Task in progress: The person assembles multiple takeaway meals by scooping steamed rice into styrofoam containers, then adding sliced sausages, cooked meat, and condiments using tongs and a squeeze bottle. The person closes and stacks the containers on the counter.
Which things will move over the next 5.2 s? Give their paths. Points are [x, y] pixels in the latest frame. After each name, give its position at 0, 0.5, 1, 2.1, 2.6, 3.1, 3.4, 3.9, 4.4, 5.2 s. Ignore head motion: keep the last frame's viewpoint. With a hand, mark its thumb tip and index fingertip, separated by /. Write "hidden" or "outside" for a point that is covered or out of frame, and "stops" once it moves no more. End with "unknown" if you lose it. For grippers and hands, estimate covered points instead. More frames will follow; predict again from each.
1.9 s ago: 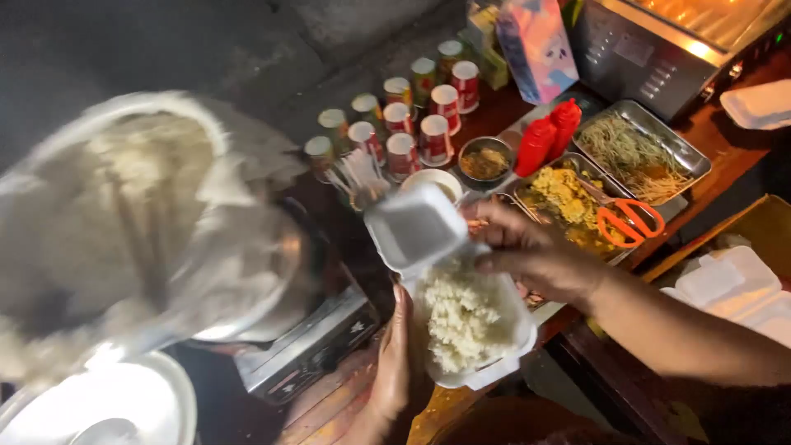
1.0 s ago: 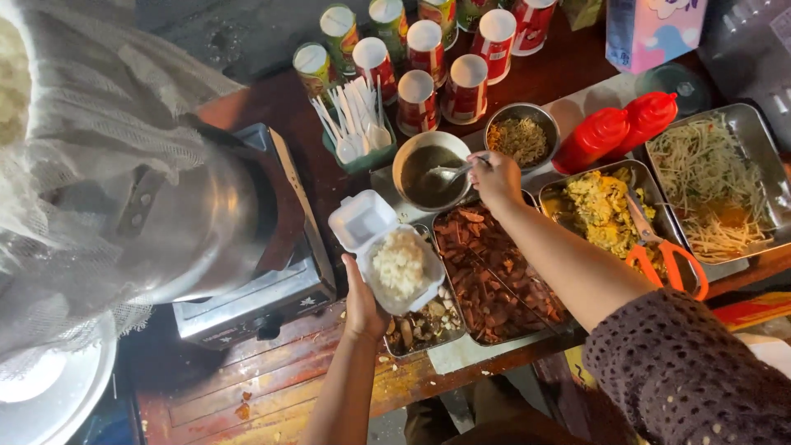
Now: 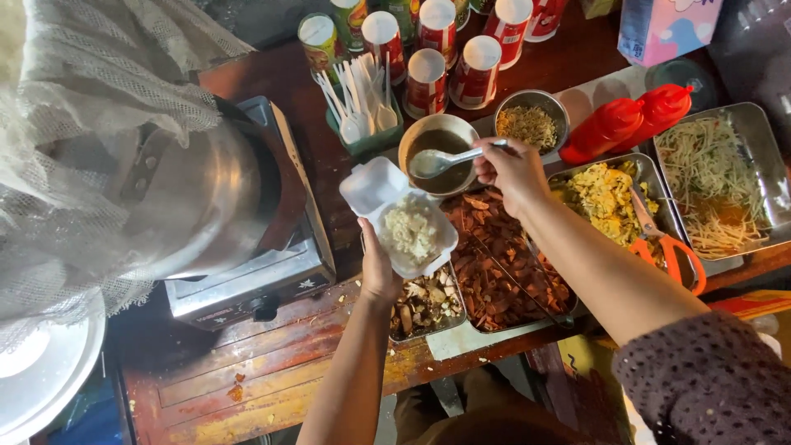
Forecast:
white foam clamshell box with rice: [402, 220] [395, 265] [402, 280] [415, 265] [406, 266] [398, 276] [415, 278] [370, 364] [347, 367] [350, 364]
metal sauce spoon: [450, 158] [464, 178] stops
metal tongs with black handles: [525, 282] [525, 282] [556, 267] [492, 364] [432, 389] [454, 444] [499, 429] [516, 365] [465, 346] [438, 360]
left hand: [354, 198]/[394, 202] [352, 263]/[387, 259] [361, 278]/[393, 270] [377, 248]/[426, 249] [378, 263]/[413, 248] [387, 280]/[414, 270] [404, 283]/[412, 274] [317, 384]/[367, 342] [303, 380]/[366, 352] [310, 367]/[367, 346]
right hand: [486, 147]/[477, 145] [533, 298]/[549, 252] [548, 279]/[551, 254] [544, 369]/[539, 332] [497, 372]/[488, 330] [513, 418]/[504, 379] [555, 399]/[540, 357] [533, 347]/[526, 317] [485, 320]/[485, 299] [492, 317]/[489, 286]

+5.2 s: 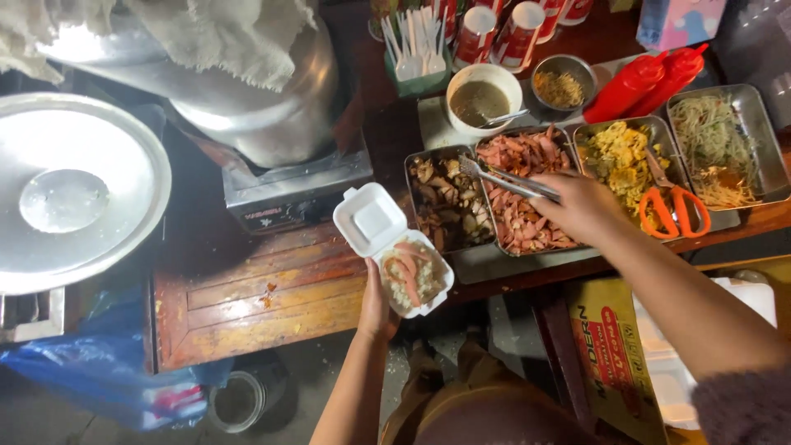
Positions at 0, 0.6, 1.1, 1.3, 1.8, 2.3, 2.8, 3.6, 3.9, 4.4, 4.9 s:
white foam clamshell box with rice: [395, 251] [394, 242] [398, 241] [384, 253] [381, 251] [395, 248] [377, 265] [385, 253] [392, 241] [379, 262] [374, 265]
metal tongs with black handles: [509, 180] [507, 200] [483, 257] [515, 204] [522, 206] [479, 239] [511, 225] [516, 230] [475, 284] [521, 238] [500, 232]
left hand: [364, 240]/[408, 245] [367, 229]/[400, 236] [370, 233]/[404, 236] [358, 243]/[396, 244] [358, 258]/[388, 245] [367, 248]/[399, 249] [343, 260]/[389, 254] [359, 262]/[391, 244] [366, 244]/[392, 243] [334, 254]/[380, 248] [334, 261]/[381, 252]
right hand: [534, 204]/[530, 183] [550, 217]/[543, 202] [534, 278]/[523, 256] [542, 229]/[539, 206] [560, 224]/[544, 209] [526, 257]/[510, 240] [533, 245]/[533, 228] [555, 260]/[541, 232] [521, 318]/[509, 288] [547, 264]/[548, 244] [529, 238]/[523, 230]

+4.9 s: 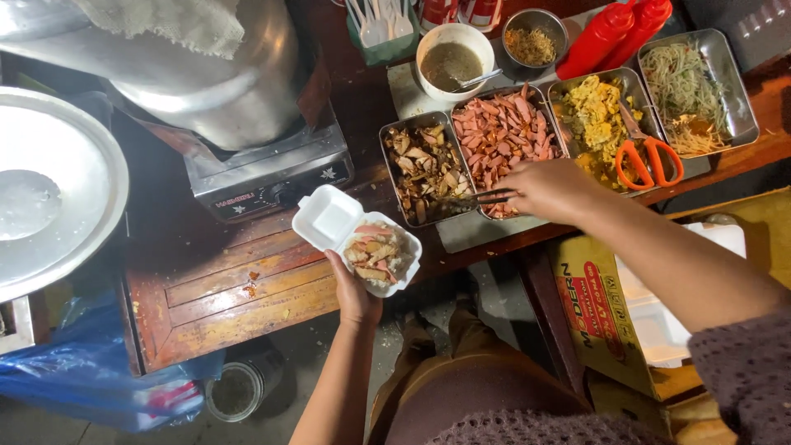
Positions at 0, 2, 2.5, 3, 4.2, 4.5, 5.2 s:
white foam clamshell box with rice: [358, 242] hidden [442, 168] [369, 244] [367, 239] [431, 175] [478, 117]
metal tongs with black handles: [482, 198] [528, 158] stops
blue banknotes: hidden outside outside [470, 183] [220, 246] stops
red squeeze bottle: [595, 42] [595, 42] [595, 42] [595, 42] [595, 42] [595, 42] [620, 19]
right hand: [512, 200]/[505, 193] [650, 179]/[652, 157] [775, 257]/outside [485, 195]/[479, 194] [533, 147]/[530, 144] [596, 87]/[592, 59] [653, 34]/[646, 3]

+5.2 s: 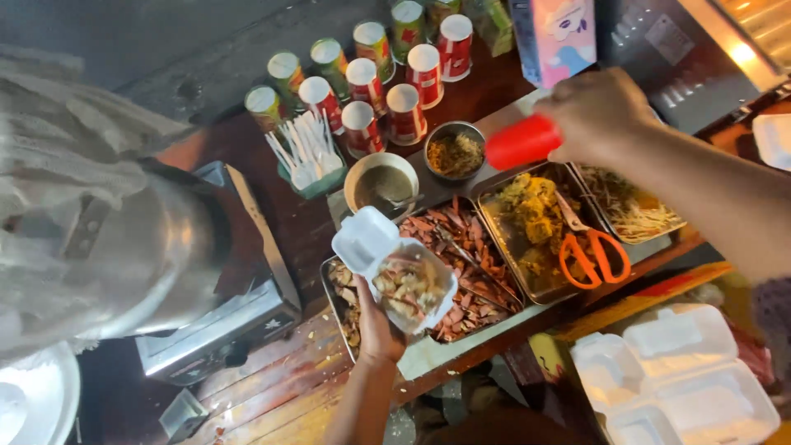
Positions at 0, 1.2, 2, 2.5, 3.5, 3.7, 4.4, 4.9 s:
white foam clamshell box with rice: [395, 272] [396, 265] [396, 272] [377, 275] [376, 273] [378, 266] [401, 232] [398, 232]
metal tongs with black handles: [476, 268] [476, 268] [476, 268] [476, 268] [479, 170] [478, 180] [486, 190] [482, 172]
red squeeze bottle: [525, 141] [465, 194] [520, 143] [513, 138] stops
left hand: [356, 278]/[400, 262] [351, 256]/[390, 248] [348, 271]/[398, 251] [338, 286]/[371, 259] [329, 279]/[382, 254] [332, 271]/[384, 249] [360, 223]/[403, 222] [357, 230]/[406, 221]
right hand: [560, 152]/[547, 123] [428, 256]/[443, 208] [526, 175]/[542, 137] [497, 190]/[481, 161] [497, 179]/[493, 169] [496, 183]/[498, 174] [532, 205]/[517, 187] [508, 187]/[506, 168]

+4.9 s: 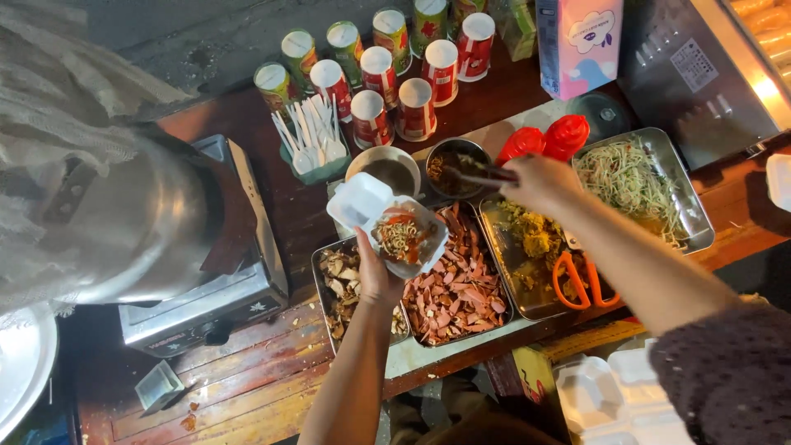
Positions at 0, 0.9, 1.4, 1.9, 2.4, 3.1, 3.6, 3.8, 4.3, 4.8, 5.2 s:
white foam clamshell box with rice: [389, 226] [392, 234] [333, 287] [325, 326] [342, 313] [345, 293] [349, 304] [359, 310] [355, 334] [316, 359] outside
metal tongs with black handles: [482, 177] [477, 236] [505, 273] [499, 285] [494, 280] [441, 329] [457, 286] [442, 281] stops
left hand: [348, 219]/[399, 216] [351, 222]/[367, 240] [280, 281]/[342, 276] [279, 327]/[331, 316] [298, 315]/[344, 306] [294, 283]/[333, 280] [288, 295]/[357, 288] [299, 299]/[373, 295] [297, 299]/[368, 289] [276, 332]/[323, 320] outside/[142, 436]
right hand: [505, 195]/[506, 176] [520, 271]/[504, 240] [527, 312]/[527, 282] [512, 311]/[514, 287] [510, 308]/[512, 285] [477, 373]/[471, 332] [469, 320]/[483, 279] [448, 305]/[455, 261] [364, 372]/[374, 336] [311, 395]/[316, 364] [260, 392]/[260, 379]

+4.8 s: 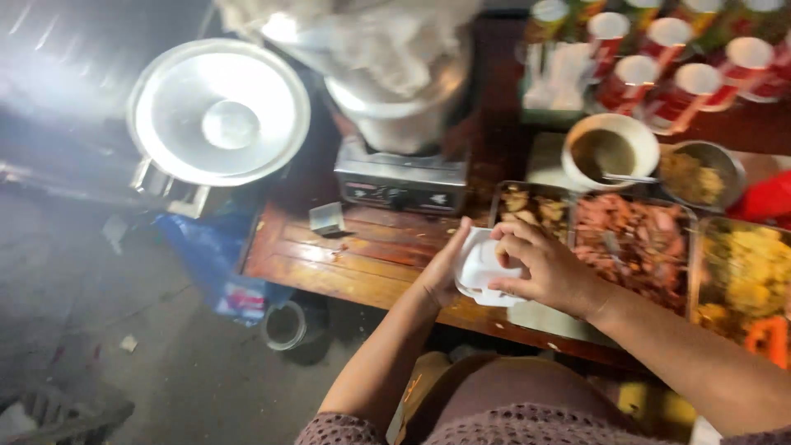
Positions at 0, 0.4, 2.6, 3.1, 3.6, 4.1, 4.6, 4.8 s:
white foam clamshell box with rice: [492, 266] [310, 265] hidden hidden hidden hidden [145, 158] hidden
empty white foam clamshell box: hidden hidden outside outside outside [744, 378] [343, 123] outside
left hand: [467, 226]/[494, 244] [300, 251]/[302, 251] [482, 181]/[459, 201] unknown
right hand: [489, 288]/[506, 266] [437, 263]/[437, 255] outside outside outside [778, 372]/[764, 360] outside outside

